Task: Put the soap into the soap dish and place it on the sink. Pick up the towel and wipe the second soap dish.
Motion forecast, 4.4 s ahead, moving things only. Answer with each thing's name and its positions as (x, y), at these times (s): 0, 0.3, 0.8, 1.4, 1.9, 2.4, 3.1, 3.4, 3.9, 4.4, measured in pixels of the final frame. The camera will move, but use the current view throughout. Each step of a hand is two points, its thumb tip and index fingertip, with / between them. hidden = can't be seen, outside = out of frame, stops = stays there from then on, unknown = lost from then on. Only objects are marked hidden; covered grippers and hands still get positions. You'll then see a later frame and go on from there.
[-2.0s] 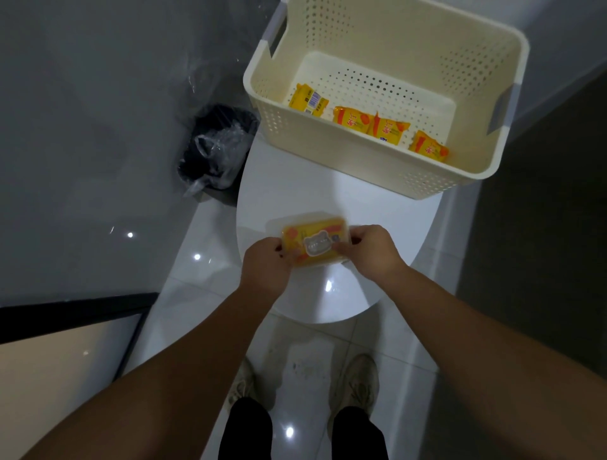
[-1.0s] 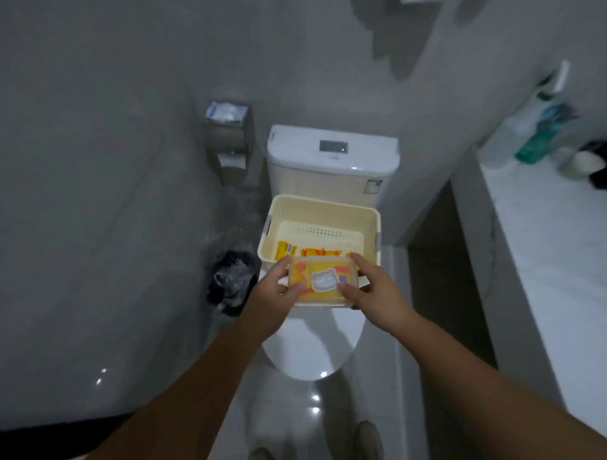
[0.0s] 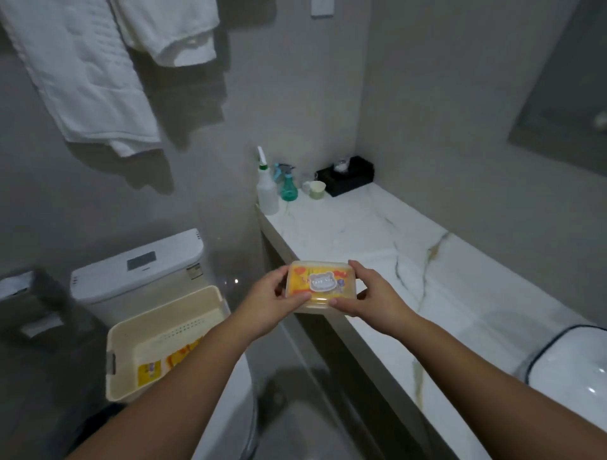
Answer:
soap dish with yellow soap: (321, 285) (377, 254) (457, 250) (475, 256) (472, 253) (477, 247) (478, 239) (478, 239) (478, 239) hidden
left hand: (312, 295)/(305, 268) (365, 260)/(361, 242) (438, 259)/(442, 239) (459, 260)/(464, 249) (458, 257)/(462, 250) (462, 251)/(466, 244) (492, 214)/(498, 207) (577, 234)/(596, 228) outside unknown
right hand: (329, 300)/(344, 260) (380, 268)/(394, 250) (456, 271)/(472, 261) (472, 271)/(487, 269) (469, 267)/(482, 267) (475, 260)/(486, 257) (529, 235)/(559, 236) outside outside unknown

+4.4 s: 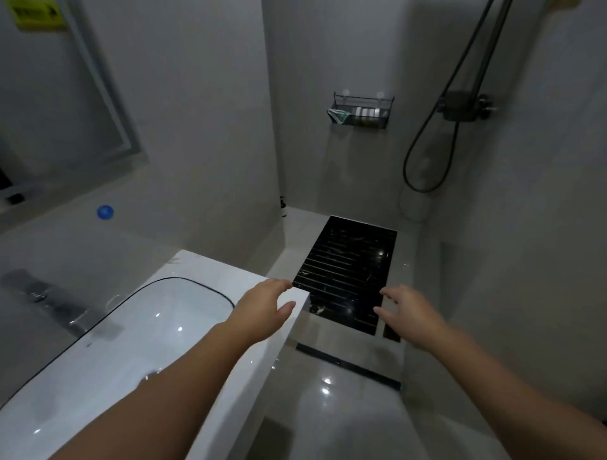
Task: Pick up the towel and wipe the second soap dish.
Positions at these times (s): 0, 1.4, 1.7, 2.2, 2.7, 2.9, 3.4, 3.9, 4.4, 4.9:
green and white striped towel: (338, 116) (338, 116) (338, 116) (338, 116) (338, 116) (338, 115) (336, 122) (338, 106) (364, 105) (377, 109)
left hand: (294, 298)/(291, 280) (348, 165)/(343, 160) (344, 149)/(339, 145) (328, 123)/(326, 121) (330, 116)/(328, 115) (331, 113)/(328, 112) (334, 110)/(329, 111) (337, 92)/(339, 87) (350, 94)/(351, 91) (360, 109)/(359, 108)
right hand: (374, 307)/(380, 289) (379, 162)/(383, 164) (371, 140)/(374, 138) (354, 129)/(358, 129) (351, 115)/(352, 113) (344, 109)/(344, 107) (336, 115)/(337, 112) (340, 99)/(339, 93) (363, 97)/(363, 93) (375, 100)/(375, 96)

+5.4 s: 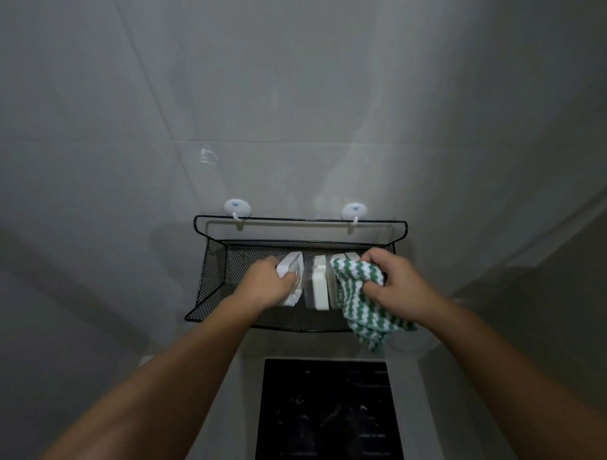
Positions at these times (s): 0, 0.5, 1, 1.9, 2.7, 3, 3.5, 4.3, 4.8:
green and white striped towel: (366, 300) (343, 298) (296, 263) (286, 269) (287, 284) (325, 236) (335, 222) (290, 234) (292, 226)
white soap dish with clear lid: (291, 277) (279, 280) (271, 238) (268, 220) (268, 230) (275, 257) (295, 248) (278, 260) (276, 272)
left hand: (290, 271)/(282, 268) (273, 285)/(267, 270) (280, 259)/(265, 233) (264, 229)/(259, 210) (265, 251)/(254, 218) (271, 289)/(271, 241) (284, 287)/(263, 226) (286, 286)/(268, 230) (284, 250)/(283, 235)
right hand: (365, 285)/(364, 276) (341, 281)/(333, 271) (299, 241)/(288, 217) (297, 276)/(274, 260) (292, 257)/(275, 249) (322, 217)/(308, 199) (320, 217)/(314, 210) (298, 248)/(280, 228) (286, 254)/(275, 217)

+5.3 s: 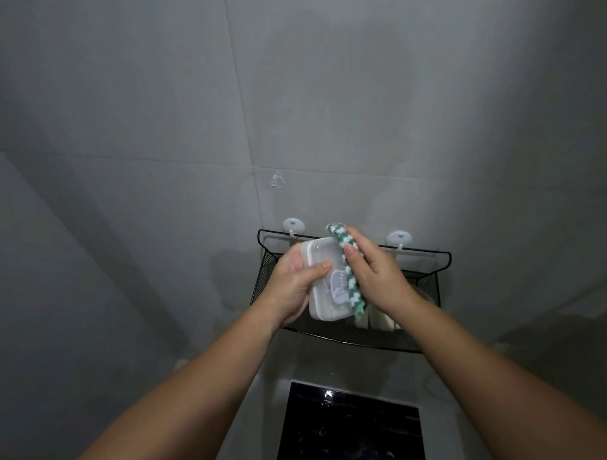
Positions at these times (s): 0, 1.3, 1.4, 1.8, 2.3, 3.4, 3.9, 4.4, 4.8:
green and white striped towel: (351, 268) (382, 295) (382, 292) (387, 292) (392, 258) (362, 275) (363, 274) (362, 279) (357, 279)
white soap dish with clear lid: (329, 279) (340, 269) (340, 269) (336, 267) (337, 263) (341, 252) (345, 249) (336, 265) (334, 266)
left hand: (331, 269)/(329, 247) (326, 251)/(323, 244) (321, 231)/(332, 244) (307, 223)/(320, 249) (314, 258)/(327, 256) (324, 247)/(336, 257) (322, 260)/(339, 261) (310, 263)/(323, 259) (309, 266)/(325, 262)
right hand: (343, 247)/(336, 229) (378, 254)/(365, 249) (373, 260)/(366, 247) (373, 271)/(369, 248) (384, 257)/(383, 237) (353, 320)/(334, 284) (356, 300)/(336, 277) (387, 303)/(356, 291) (383, 314)/(347, 295)

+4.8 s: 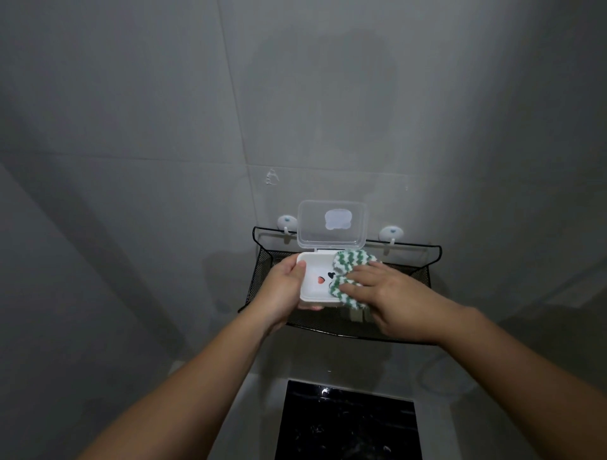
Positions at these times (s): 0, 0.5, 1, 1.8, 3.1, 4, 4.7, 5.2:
green and white striped towel: (351, 273) (352, 277) (400, 259) (381, 269) (320, 253) (363, 262) (343, 237) (339, 244)
white soap dish with clear lid: (328, 261) (333, 259) (333, 268) (332, 281) (332, 292) (336, 286) (344, 290) (344, 292)
left hand: (303, 261)/(320, 257) (307, 262)/(324, 261) (300, 265)/(315, 263) (298, 241)/(314, 244) (310, 240)/(325, 238) (309, 240)/(324, 246) (322, 242)/(339, 246) (315, 241)/(332, 243)
right hand: (377, 306)/(342, 289) (365, 307)/(326, 286) (399, 240)/(395, 219) (363, 240)/(361, 246) (327, 267)/(307, 252) (369, 274)/(361, 268) (355, 262)/(349, 237) (339, 266)/(318, 253)

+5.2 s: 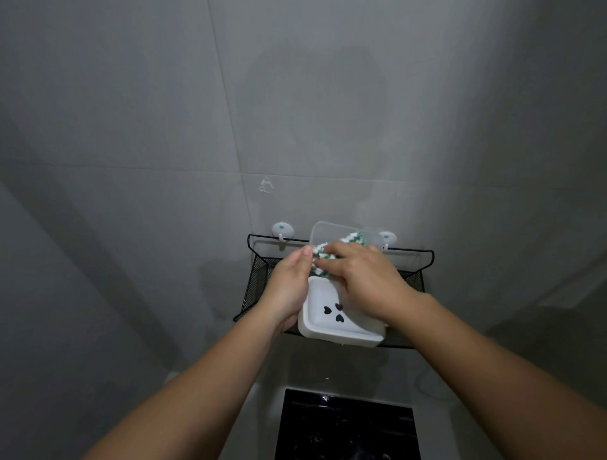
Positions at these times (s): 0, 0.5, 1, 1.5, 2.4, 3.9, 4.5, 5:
green and white striped towel: (332, 250) (384, 223) (386, 264) (385, 266) (333, 295) (320, 340) stops
white soap dish with clear lid: (338, 298) (336, 312) (323, 306) (298, 284) (248, 296) (243, 292) (211, 294) (175, 333)
left hand: (309, 247)/(326, 249) (313, 257)/(329, 265) (300, 256)/(316, 264) (263, 240)/(281, 245) (210, 264)/(228, 266) (205, 258)/(224, 260) (159, 267)/(182, 263) (118, 346)/(130, 338)
right hand: (332, 272)/(312, 260) (380, 207)/(365, 192) (363, 249)/(352, 240) (373, 251)/(363, 236) (322, 276)/(319, 272) (300, 298)/(299, 295) (230, 261)/(230, 269) (184, 289)/(186, 305)

